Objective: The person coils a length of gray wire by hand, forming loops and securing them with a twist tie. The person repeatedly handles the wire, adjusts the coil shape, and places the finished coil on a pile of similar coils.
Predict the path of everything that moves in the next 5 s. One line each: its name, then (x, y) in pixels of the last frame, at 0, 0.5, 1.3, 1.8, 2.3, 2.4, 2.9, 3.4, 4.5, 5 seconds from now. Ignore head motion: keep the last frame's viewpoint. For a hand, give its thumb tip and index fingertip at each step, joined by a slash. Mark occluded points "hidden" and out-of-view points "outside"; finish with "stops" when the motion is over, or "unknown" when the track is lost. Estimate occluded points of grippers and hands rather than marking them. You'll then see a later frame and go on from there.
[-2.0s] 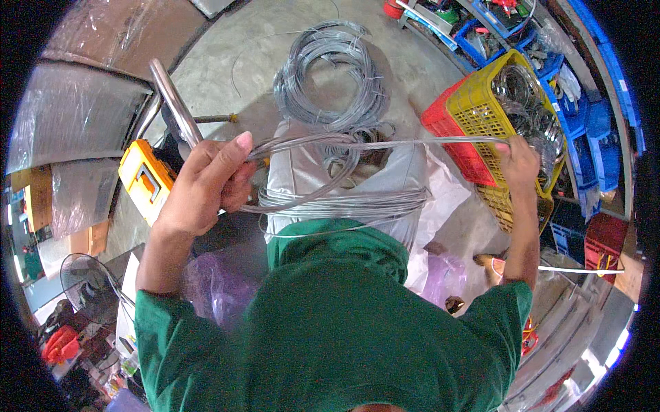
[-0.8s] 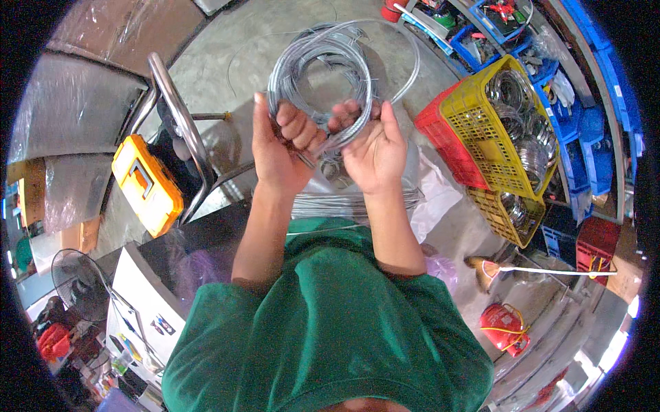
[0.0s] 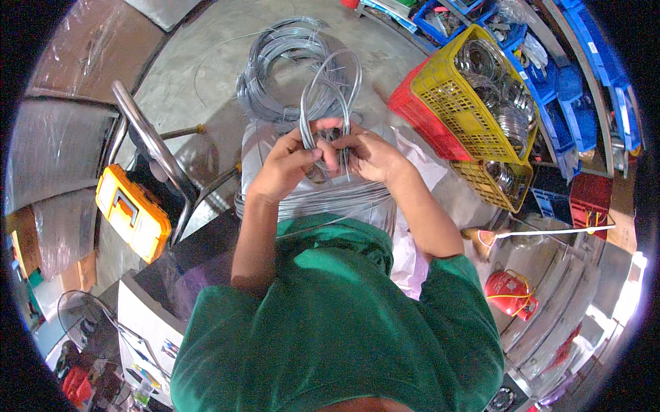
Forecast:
gray wire strands, small coil: (328, 111) (308, 121) (290, 93) (286, 92) (290, 95) (287, 92) (276, 85) (299, 90) (298, 91) (307, 103)
left hand: (314, 140)/(335, 129) (269, 100)/(280, 129) (218, 106)/(240, 135) (230, 108)/(244, 127) (243, 109)/(264, 110) (239, 107)/(262, 109) (218, 95)/(232, 106) (244, 97)/(253, 115) (250, 92)/(273, 114) (264, 95)/(284, 121)
right hand: (330, 143)/(321, 128) (350, 138)/(350, 126) (352, 101)/(337, 111) (353, 107)/(334, 113) (336, 118)/(309, 116) (329, 118)/(298, 116) (336, 139)/(329, 128) (337, 114)/(341, 105) (301, 138)/(296, 113) (305, 138)/(307, 127)

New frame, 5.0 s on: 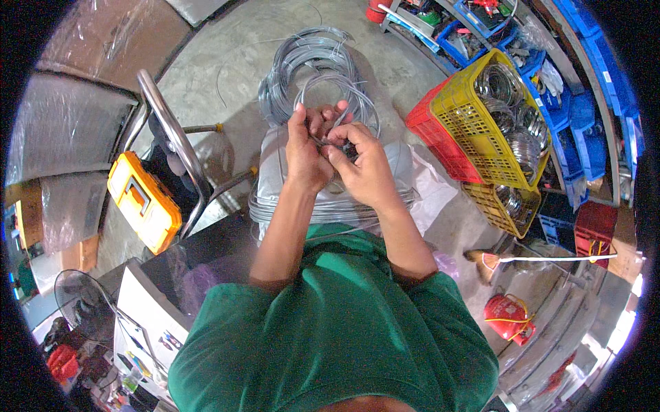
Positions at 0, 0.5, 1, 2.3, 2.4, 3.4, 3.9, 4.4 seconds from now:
gray wire strands, small coil: (335, 115) (334, 135) (354, 168) (358, 205) (357, 205) (363, 179) (363, 238) (356, 238)
left hand: (295, 103)/(312, 130) (345, 122)/(358, 130) (350, 158)/(346, 168) (356, 199)/(345, 202) (357, 199)/(345, 201) (350, 161)/(349, 151) (349, 241)/(361, 226) (344, 233)/(349, 221)
right hand: (330, 149)/(333, 139) (345, 147)/(346, 139) (356, 161)/(354, 164) (374, 163)/(363, 164) (373, 163)/(363, 163) (376, 164)/(378, 157) (374, 239)/(378, 224) (367, 234)/(373, 223)

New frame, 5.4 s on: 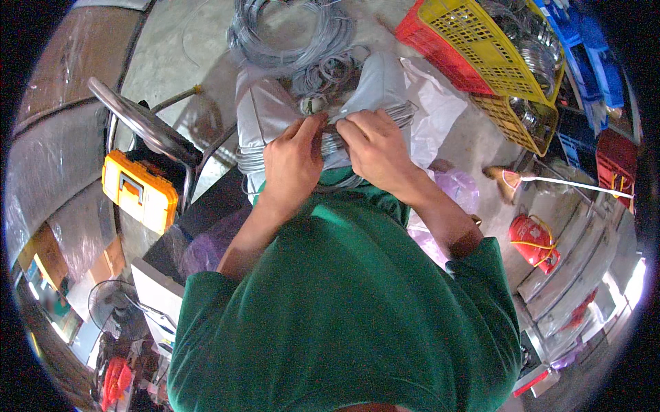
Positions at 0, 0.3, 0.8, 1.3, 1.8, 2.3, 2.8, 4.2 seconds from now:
gray wire strands, small coil: (332, 157) (329, 155) (332, 157) (333, 161) (340, 154) (347, 156) (344, 156) (339, 158)
left hand: (314, 131)/(321, 117) (318, 127)/(318, 116) (318, 144)/(323, 125) (322, 142)/(324, 123) (330, 148)/(334, 128) (334, 143)/(337, 133) (332, 136)/(332, 126) (326, 142)/(329, 123)
right hand: (351, 140)/(343, 128) (344, 131)/(341, 122) (342, 139)/(337, 128) (344, 144)/(337, 130) (345, 141)/(353, 128) (359, 147)/(360, 134) (358, 147)/(353, 134) (348, 134)/(340, 123)

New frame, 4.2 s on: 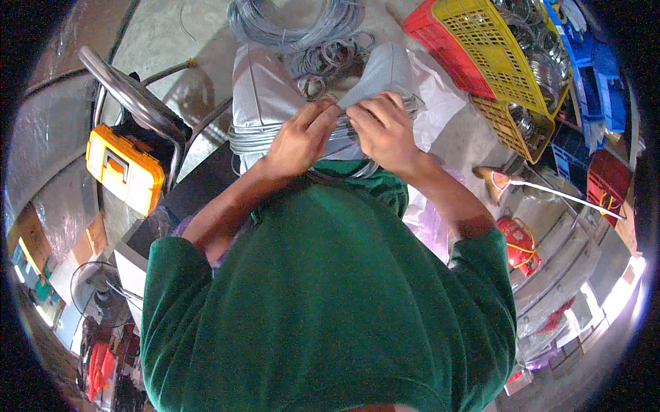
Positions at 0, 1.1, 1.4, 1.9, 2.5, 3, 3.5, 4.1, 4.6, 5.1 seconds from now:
left hand: (330, 129)/(335, 110) (340, 131)/(344, 119) (333, 126)/(332, 116) (330, 119)/(328, 111) (335, 118)/(338, 115) (335, 125)/(344, 105) (334, 120)/(337, 110) (328, 137)/(337, 119) (325, 133)/(334, 116) (321, 139)/(329, 121)
right hand: (355, 123)/(349, 111) (360, 118)/(358, 112) (357, 129)/(362, 114) (355, 127)/(360, 118) (349, 139)/(359, 128) (350, 139)/(355, 131) (352, 136)/(355, 130) (350, 131)/(349, 124) (347, 131)/(348, 124) (346, 135)/(343, 125)

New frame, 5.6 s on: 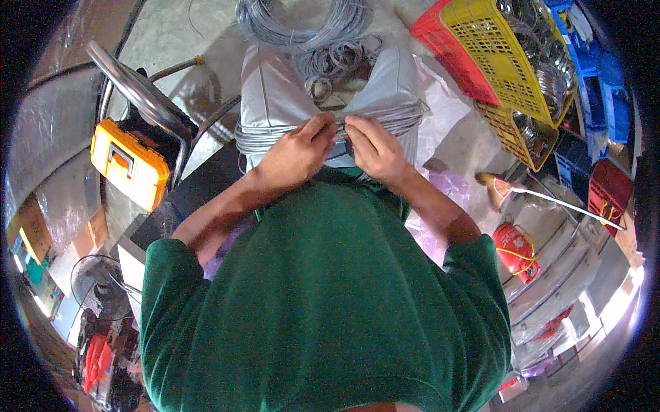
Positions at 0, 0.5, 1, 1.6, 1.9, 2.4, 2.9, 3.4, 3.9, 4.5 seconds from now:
gray wire strands, small coil: (340, 150) (339, 151) (341, 151) (341, 152) (347, 150) (346, 128) (353, 53) (347, 51) hidden hidden
left hand: (330, 145)/(333, 127) (333, 135)/(337, 125) (332, 143)/(335, 126) (329, 141)/(335, 124) (333, 137)/(339, 117) (310, 81)/(326, 78) (315, 132)/(308, 124) (305, 122)/(306, 118) (318, 120)/(311, 114) (317, 113)/(309, 107)
right hand: (356, 137)/(350, 127) (355, 143)/(347, 129) (351, 141)/(347, 129) (346, 136)/(346, 120) (351, 129)/(350, 114) (368, 104)/(359, 106) (361, 39)/(368, 39) (350, 130)/(348, 114) (376, 111)/(378, 103) (380, 104)/(381, 94)

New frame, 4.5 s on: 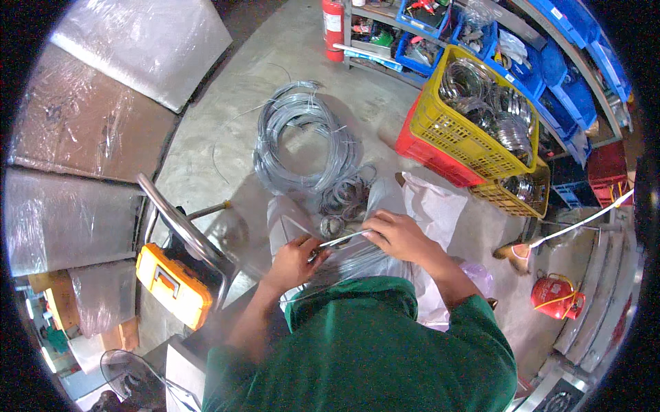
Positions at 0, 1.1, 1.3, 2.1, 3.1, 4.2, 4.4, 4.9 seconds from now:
gray wire strands, loose length: (345, 238) (339, 218) (329, 238) (314, 241) (328, 255) (320, 256) (177, 236) (313, 209)
left hand: (326, 252)/(320, 249) (307, 243)/(280, 229) (366, 256)/(342, 253) (280, 219)/(251, 182) (305, 247)/(311, 246) (252, 281)/(261, 316) (149, 282)/(180, 296) (342, 241)/(332, 240)
right hand: (367, 236)/(367, 228) (516, 185)/(516, 143) (470, 207)/(463, 156) (334, 255)/(329, 259) (350, 261)/(348, 259) (367, 231)/(360, 227) (347, 248)/(344, 245) (349, 261)/(349, 251)

